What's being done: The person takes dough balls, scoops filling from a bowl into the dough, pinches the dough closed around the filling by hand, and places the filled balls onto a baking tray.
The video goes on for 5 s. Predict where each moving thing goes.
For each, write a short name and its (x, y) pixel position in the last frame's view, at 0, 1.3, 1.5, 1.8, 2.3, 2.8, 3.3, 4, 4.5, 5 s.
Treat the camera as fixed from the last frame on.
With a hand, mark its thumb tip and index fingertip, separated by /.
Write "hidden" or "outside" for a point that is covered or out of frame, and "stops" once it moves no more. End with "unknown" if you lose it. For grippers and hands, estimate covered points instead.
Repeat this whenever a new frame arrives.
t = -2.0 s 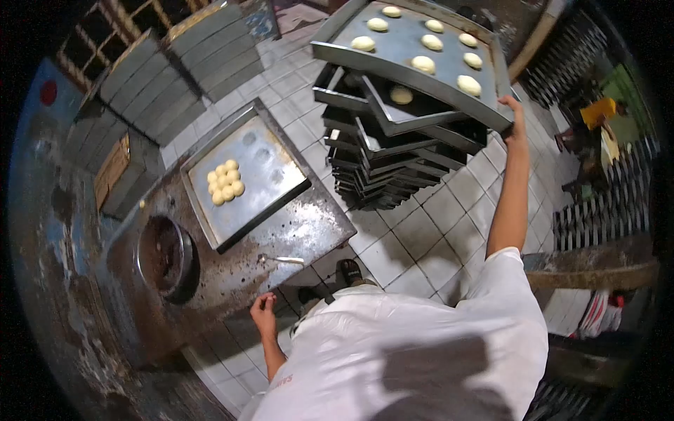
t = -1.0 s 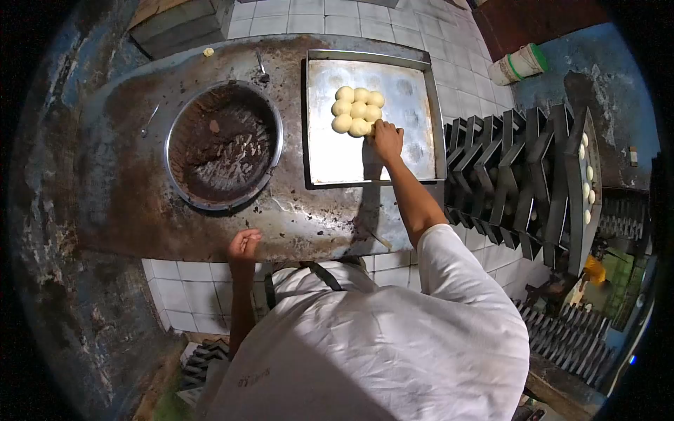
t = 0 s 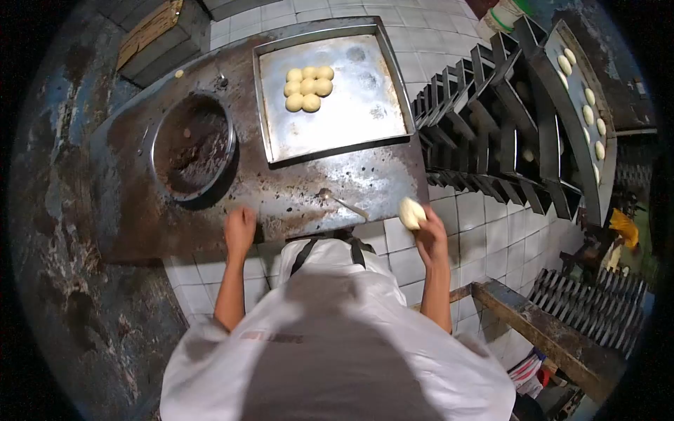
metal spoon: (343, 203) (343, 203) (332, 198) (334, 183) (220, 145) (216, 142) (206, 168) (295, 195) (336, 199) (342, 201)
pale dough ball: (411, 214) (302, 231) (278, 233) (228, 236) (180, 229) (179, 228) (173, 211) (245, 190) (285, 210) (281, 212)
left hand: (249, 210)/(246, 215) (293, 231)/(300, 222) (247, 232)/(263, 222) (204, 229)/(212, 224) (162, 230)/(167, 225) (163, 228)/(166, 224) (155, 213)/(158, 206) (214, 188)/(226, 179) (244, 207)/(272, 194) (277, 231)/(273, 206)
right hand: (424, 221)/(415, 207) (307, 212)/(303, 223) (325, 203)/(327, 204) (333, 209)/(328, 199) (203, 157)/(202, 153) (192, 150)/(202, 151) (180, 175)/(182, 173) (288, 207)/(293, 209) (338, 194)/(339, 188) (292, 227)/(276, 202)

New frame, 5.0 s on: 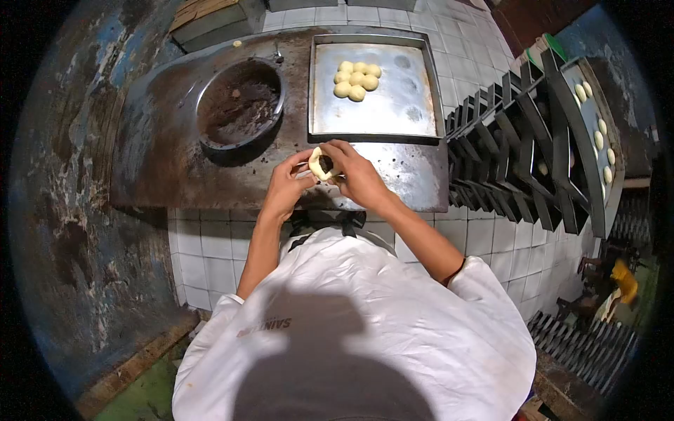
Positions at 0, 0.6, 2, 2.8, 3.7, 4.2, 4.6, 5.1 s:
pale dough ball: (322, 164) (260, 157) (257, 155) (364, 174) (411, 94) (412, 105) (412, 114) (412, 114)
pale dough ball: (357, 94) (357, 94) (357, 94) (357, 94) (357, 94) (368, 97) (363, 127) (259, 148)
left hand: (317, 176)/(318, 155) (233, 163)/(240, 143) (227, 146)/(237, 145) (356, 147)/(363, 142) (257, 217)/(258, 215) (324, 120)/(324, 115) (370, 119)/(368, 118) (251, 151)/(254, 140)
right hand: (332, 175)/(325, 146) (251, 160)/(258, 145) (241, 152)/(248, 143) (364, 162)/(358, 161) (385, 92)/(389, 81) (374, 91)/(371, 92) (378, 107)/(374, 120) (367, 180)/(365, 172)

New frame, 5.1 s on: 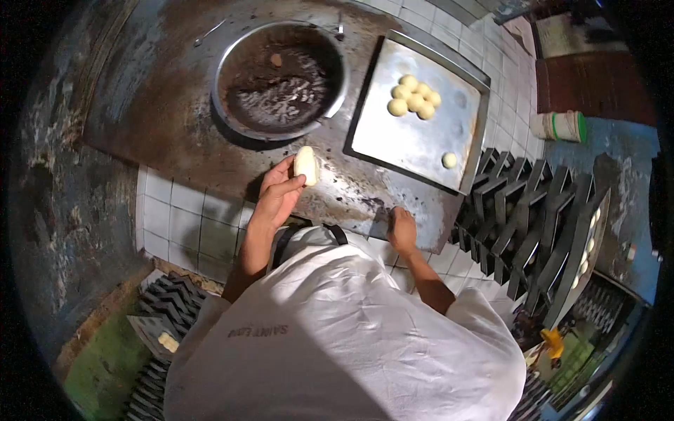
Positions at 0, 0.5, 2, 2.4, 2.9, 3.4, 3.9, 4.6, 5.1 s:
metal spoon: (386, 209) (300, 73) (392, 209) (393, 211) (395, 213) stops
pale dough ball: (305, 165) (205, 148) (388, 194) (388, 213) (360, 218) (300, 195) (274, 215) (254, 210) (287, 212)
left hand: (302, 176)/(304, 155) (186, 144)/(195, 137) (369, 182)/(399, 179) (373, 197)/(393, 192) (352, 247)/(358, 206) (273, 206)/(268, 176) (245, 242)/(265, 214) (228, 213)/(247, 189) (269, 218)/(287, 208)
right hand: (392, 218)/(393, 210) (303, 74)/(301, 70) (401, 217)/(400, 219) (444, 216)/(403, 208) (371, 243)/(378, 209) (313, 226)/(319, 208) (275, 241)/(284, 213) (242, 243)/(248, 227) (280, 230)/(286, 221)

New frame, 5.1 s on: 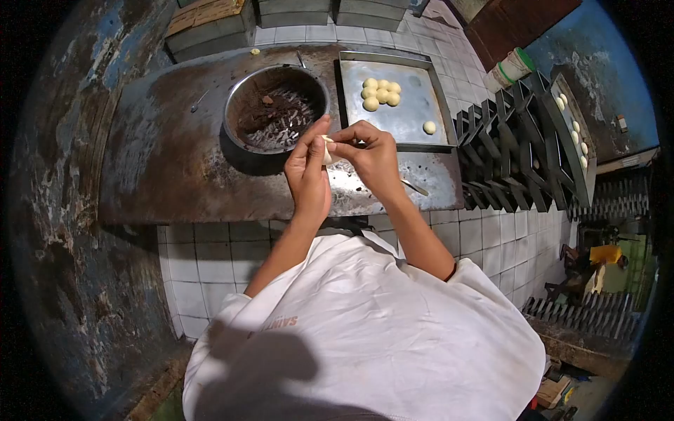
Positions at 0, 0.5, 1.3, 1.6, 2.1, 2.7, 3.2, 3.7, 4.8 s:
metal spoon: (412, 186) (412, 186) (412, 186) (412, 186) (412, 186) (380, 156) (345, 125) (287, 113) (296, 116)
pale dough ball: (327, 151) (373, 151) (403, 122) stops
pale dough ball: (371, 104) (371, 104) (371, 104) (371, 104) (384, 105) (397, 163) (291, 177) (250, 182) (298, 187)
left hand: (319, 137)/(329, 128) (370, 130)/(380, 136) (332, 214)/(329, 212) (333, 227)/(329, 227) (376, 135)/(371, 131) (393, 141)/(404, 142) (276, 157)/(280, 159) (222, 176)/(235, 171) (277, 180)/(285, 174)
right hand: (329, 146)/(331, 140) (385, 149)/(387, 133) (406, 111)/(404, 109) (393, 108)/(400, 92) (392, 99)/(389, 100) (410, 149)/(401, 160) (366, 134)/(362, 126) (292, 112)/(292, 112) (303, 123)/(299, 115)

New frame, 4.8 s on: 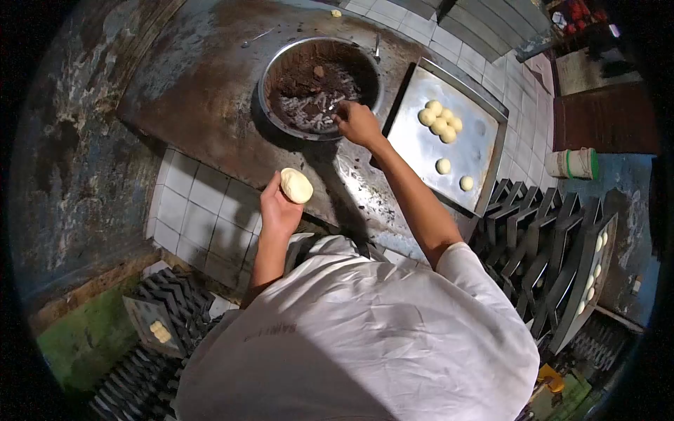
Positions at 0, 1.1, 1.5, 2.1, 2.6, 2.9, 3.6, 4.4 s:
metal spoon: (333, 109) (317, 129) (405, 215) (408, 227) (409, 228) stops
pale dough ball: (296, 185) (295, 140) (386, 187) (407, 220) (387, 218) (358, 210) (300, 195) (287, 182)
left hand: (276, 172)/(287, 169) (272, 122)/(285, 118) (370, 168)/(388, 168) (393, 202)/(415, 202) (378, 224)/(379, 204) (354, 228)/(359, 204) (294, 192)/(305, 171) (270, 168)/(290, 164)
right hand: (338, 119)/(339, 108) (329, 134)/(336, 136) (417, 226)/(418, 228) (418, 236)/(419, 233) (387, 251)/(397, 209) (371, 218)/(375, 200) (310, 205)/(314, 187) (287, 203)/(288, 182)

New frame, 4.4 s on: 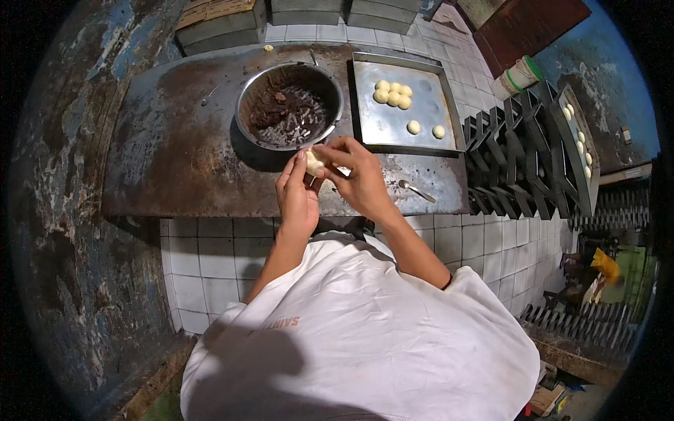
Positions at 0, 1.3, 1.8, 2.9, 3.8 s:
metal spoon: (417, 191) (417, 191) (417, 191) hidden (324, 101)
pale dough ball: (314, 162) (444, 127) hidden (434, 107) (434, 107)
pale dough ball: (404, 102) (404, 102) (404, 102) (422, 145) (286, 169)
left hand: (297, 154)/(310, 148) (431, 134)/(429, 132) (369, 179)/(367, 181) (444, 127)/(437, 127) (259, 142)/(270, 140)
right hand: (325, 170)/(320, 152) (449, 127)/(442, 124) (431, 92)/(436, 84) (453, 118)/(444, 127) (330, 98)/(332, 94)

